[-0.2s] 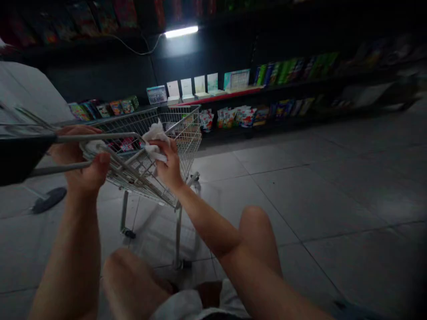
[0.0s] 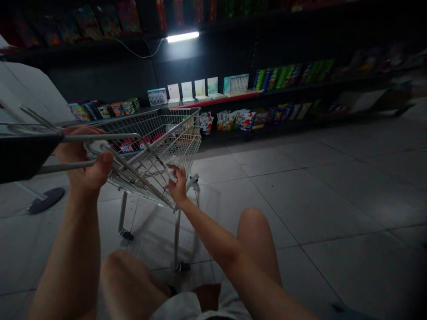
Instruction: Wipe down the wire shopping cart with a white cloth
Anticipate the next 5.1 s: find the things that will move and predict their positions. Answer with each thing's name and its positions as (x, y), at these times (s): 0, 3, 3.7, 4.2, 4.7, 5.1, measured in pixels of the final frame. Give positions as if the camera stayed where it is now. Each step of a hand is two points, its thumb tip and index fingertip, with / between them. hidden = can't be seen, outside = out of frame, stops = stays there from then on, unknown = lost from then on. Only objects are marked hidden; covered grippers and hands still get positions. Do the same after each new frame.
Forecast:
wire shopping cart: (143, 158) (130, 170) (132, 173) stops
white cloth: (171, 174) (148, 165) (149, 196) (178, 205) (157, 154) (169, 190)
left hand: (113, 156)/(108, 143) (117, 162)/(106, 162) stops
right hand: (171, 175)/(166, 166) (144, 169)/(142, 162) (155, 190)/(151, 188) (171, 198)/(173, 194) (156, 161)/(157, 153) (173, 191)/(167, 186)

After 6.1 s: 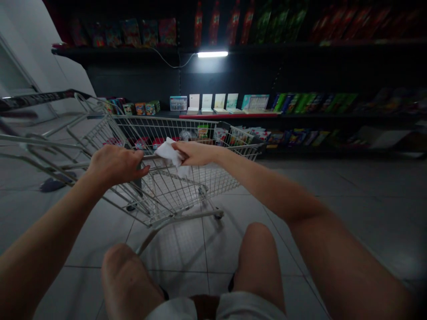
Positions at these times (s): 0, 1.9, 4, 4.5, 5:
wire shopping cart: (163, 173) (169, 175) (175, 177) (175, 177) (186, 174)
white cloth: (169, 154) hidden hidden (153, 160) (226, 176)
left hand: (149, 168)/(135, 163) (111, 155)/(103, 166) (107, 159)/(101, 168) (104, 158)/(99, 165) (148, 153)/(137, 156)

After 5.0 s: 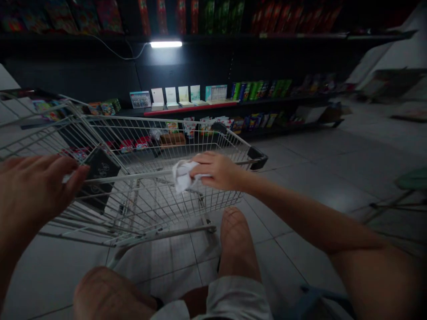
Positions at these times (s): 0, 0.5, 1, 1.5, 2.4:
white cloth: (185, 175) (160, 197) (167, 221) (163, 198) (197, 181)
left hand: (85, 168)/(72, 175) (142, 168)/(135, 181) (138, 167)/(127, 180) (136, 166)/(122, 179) (136, 167)/(124, 173)
right hand: (198, 176)/(188, 178) (170, 206)/(163, 207) (173, 220)/(169, 222) (174, 203)/(172, 203) (203, 187)/(197, 185)

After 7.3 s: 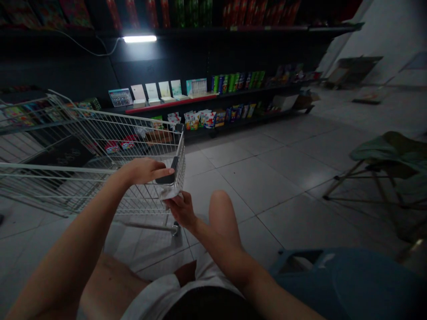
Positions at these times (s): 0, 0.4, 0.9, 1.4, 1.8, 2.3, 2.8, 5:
wire shopping cart: (100, 169) (100, 171) (104, 167) (104, 164) (105, 164) (110, 160) (110, 162) (72, 181)
white cloth: (170, 193) (171, 211) (191, 183) (184, 176) (178, 170) (173, 170) (169, 174) hidden
left hand: (173, 171)/(161, 178) (171, 170)/(159, 176) (170, 172)/(157, 177) (172, 174)/(158, 177) (160, 184)/(145, 189) (156, 185)/(140, 191) (155, 186)/(140, 191) (135, 188)/(126, 191)
right hand: (170, 205)/(161, 200) (173, 217)/(168, 217) (188, 195)/(183, 189) unknown

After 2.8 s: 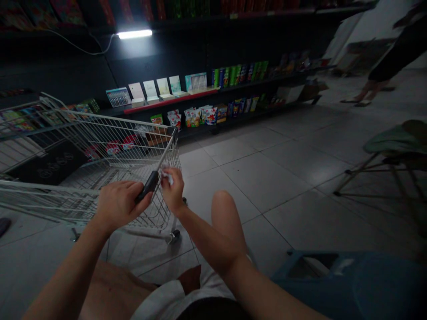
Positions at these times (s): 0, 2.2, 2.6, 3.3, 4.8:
wire shopping cart: (99, 171) (58, 194) (76, 183) (86, 173) (90, 170)
white cloth: (167, 178) hidden (137, 161) (161, 170) (167, 190)
left hand: (150, 194)/(135, 200) (129, 197)/(119, 199) (129, 189)/(124, 192) (140, 176)/(134, 183) (142, 174)/(136, 181)

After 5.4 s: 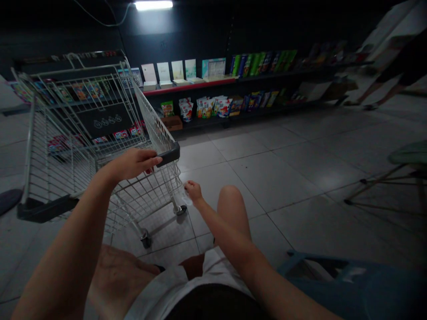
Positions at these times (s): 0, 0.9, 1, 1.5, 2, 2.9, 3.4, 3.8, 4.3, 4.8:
wire shopping cart: (108, 151) (103, 157) (102, 157) (106, 152) (107, 155) (110, 159) (117, 156) (116, 153) (121, 150) (128, 152)
white cloth: (185, 196) (114, 265) (140, 222) (171, 151) (164, 146) (151, 137) (155, 160) (129, 157) (141, 144) (161, 193)
left hand: (162, 160)/(154, 168) (162, 156)/(156, 166) (158, 155)/(154, 167) (168, 165)/(161, 164) (160, 173)/(147, 169) (169, 197)/(147, 202) (151, 197)/(129, 204) (145, 196)/(126, 202) (142, 194)/(122, 201) (142, 195)/(122, 201)
right hand: (184, 184)/(185, 187) (104, 238)/(112, 237) (137, 216)/(140, 210) (165, 154)/(162, 154) unknown

